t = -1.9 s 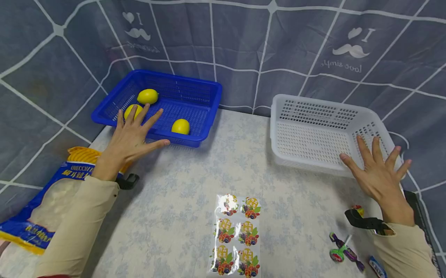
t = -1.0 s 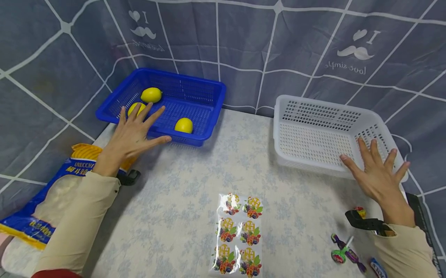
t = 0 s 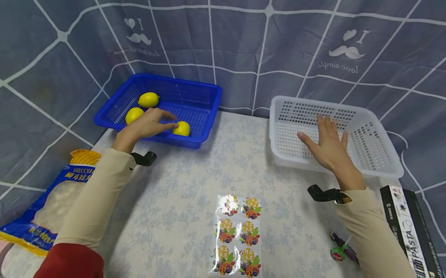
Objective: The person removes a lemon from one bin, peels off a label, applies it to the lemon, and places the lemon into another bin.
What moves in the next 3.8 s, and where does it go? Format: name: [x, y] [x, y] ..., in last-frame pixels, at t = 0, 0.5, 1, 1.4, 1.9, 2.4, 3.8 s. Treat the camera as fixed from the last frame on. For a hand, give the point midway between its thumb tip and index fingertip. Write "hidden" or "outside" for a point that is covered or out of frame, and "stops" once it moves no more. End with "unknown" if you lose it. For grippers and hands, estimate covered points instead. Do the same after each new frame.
yellow lemon: [181, 129] [182, 129] [187, 126] [185, 123] [179, 111] [194, 118] [239, 157]
left hand: [174, 122] [181, 126] [188, 125] [185, 122] [176, 110] [190, 117] [231, 154]
right hand: [309, 124] [246, 118] [207, 121] [206, 122] [206, 122] [206, 124] [240, 156]

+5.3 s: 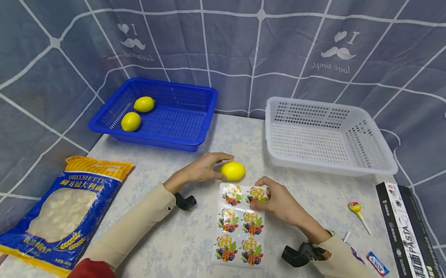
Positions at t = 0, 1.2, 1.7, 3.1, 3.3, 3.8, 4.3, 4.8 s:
sheet of fruit stickers: [240, 223] [248, 201] [247, 201] [231, 241] stops
colorful fruit sticker: [233, 195] [233, 195] [239, 180] [238, 162] stops
left hand: [228, 168] [238, 158] [244, 169] [232, 157] stops
right hand: [249, 198] [262, 183] [262, 183] [239, 214] [244, 199] [234, 174] [232, 165] [233, 160]

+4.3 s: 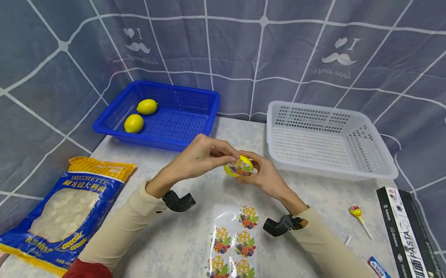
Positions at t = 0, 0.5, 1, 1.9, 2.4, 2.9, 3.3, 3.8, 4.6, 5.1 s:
yellow lemon: [239, 166] [243, 164] [243, 165] [245, 169] [252, 169] [252, 163] [253, 165] [248, 167] [254, 154] [294, 149]
colorful fruit sticker: [240, 166] [242, 164] [243, 164] [247, 168] [252, 169] [249, 164] [251, 166] [249, 168] [256, 155] [296, 149]
left hand: [234, 161] [236, 159] [238, 157] [241, 174] [246, 172] [248, 167] [249, 169] [247, 170] [257, 155] [297, 149]
right hand: [234, 167] [235, 162] [235, 162] [235, 168] [243, 167] [244, 161] [247, 163] [291, 157] [394, 159] unknown

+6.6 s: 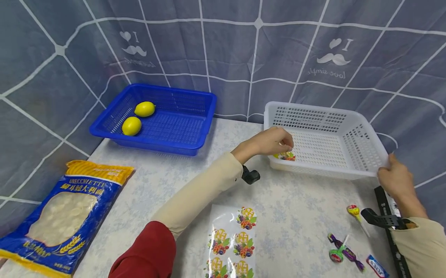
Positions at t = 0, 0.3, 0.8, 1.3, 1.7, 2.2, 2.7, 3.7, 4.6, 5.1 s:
yellow lemon: [132, 126] [132, 126] [132, 126] [133, 126] [132, 126] [136, 122] [137, 122] [137, 111] [180, 115] [200, 129]
left hand: [290, 150] [274, 148] [191, 123] [134, 119] [130, 123] [137, 123] [136, 121] [135, 107] [177, 112] [199, 126]
right hand: [390, 159] [391, 160] [391, 158] [314, 117] [229, 123] [200, 129] [200, 129] [200, 130] [200, 130] [210, 131]

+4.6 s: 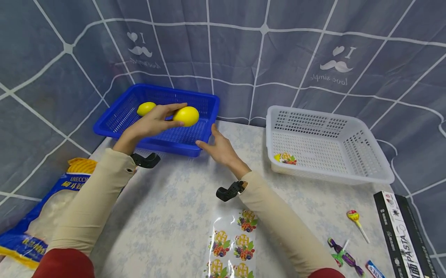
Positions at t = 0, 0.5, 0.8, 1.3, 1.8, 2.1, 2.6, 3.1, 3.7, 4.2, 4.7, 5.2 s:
yellow lemon: [186, 117] [205, 131] [220, 139] [231, 148] [236, 160] [236, 162] [235, 162] [237, 158] stops
sheet of fruit stickers: [232, 246] [232, 246] [232, 246] [232, 246] [232, 246] [232, 246] [232, 246] [233, 239] [231, 219] [233, 215] [230, 224] [231, 228]
colorful fruit sticker: [247, 221] [247, 221] [247, 221] [247, 221] [247, 221] [247, 221] [247, 221] [247, 221] [246, 192] [246, 188] [246, 177] [242, 175]
left hand: [182, 114] [203, 128] [217, 136] [225, 145] [230, 157] [231, 160] [231, 162] [235, 160] [245, 184] [241, 181] [238, 173] [234, 171]
right hand: [204, 131] [214, 133] [224, 138] [236, 149] [240, 160] [240, 162] [247, 194] [246, 217] [247, 198] [248, 198] [246, 210] [255, 177]

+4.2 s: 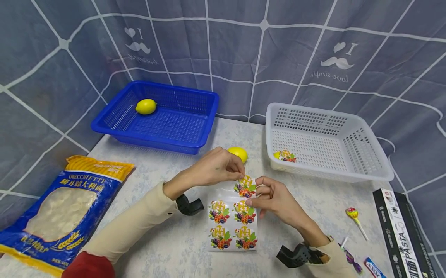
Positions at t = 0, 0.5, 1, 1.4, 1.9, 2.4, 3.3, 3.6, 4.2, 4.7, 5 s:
yellow lemon: [237, 156] [237, 156] [237, 156] [237, 156] [237, 158] [239, 168] [241, 170] [241, 170] [241, 172] [240, 171] [240, 168]
sheet of fruit stickers: [233, 213] [230, 222] [231, 226] stops
colorful fruit sticker: [245, 186] [246, 175] [242, 173] [239, 174] [237, 172] [239, 168] [243, 168] [244, 168] [243, 173] [243, 170] [242, 167]
left hand: [241, 179] [237, 171] [234, 169] [231, 170] [229, 168] [231, 165] [238, 169] [239, 175] [240, 173] [239, 171] [239, 169]
right hand: [248, 196] [246, 208] [255, 175] [242, 156] [236, 157] [235, 167] [236, 166] [235, 167] [235, 168] [236, 167] [237, 164]

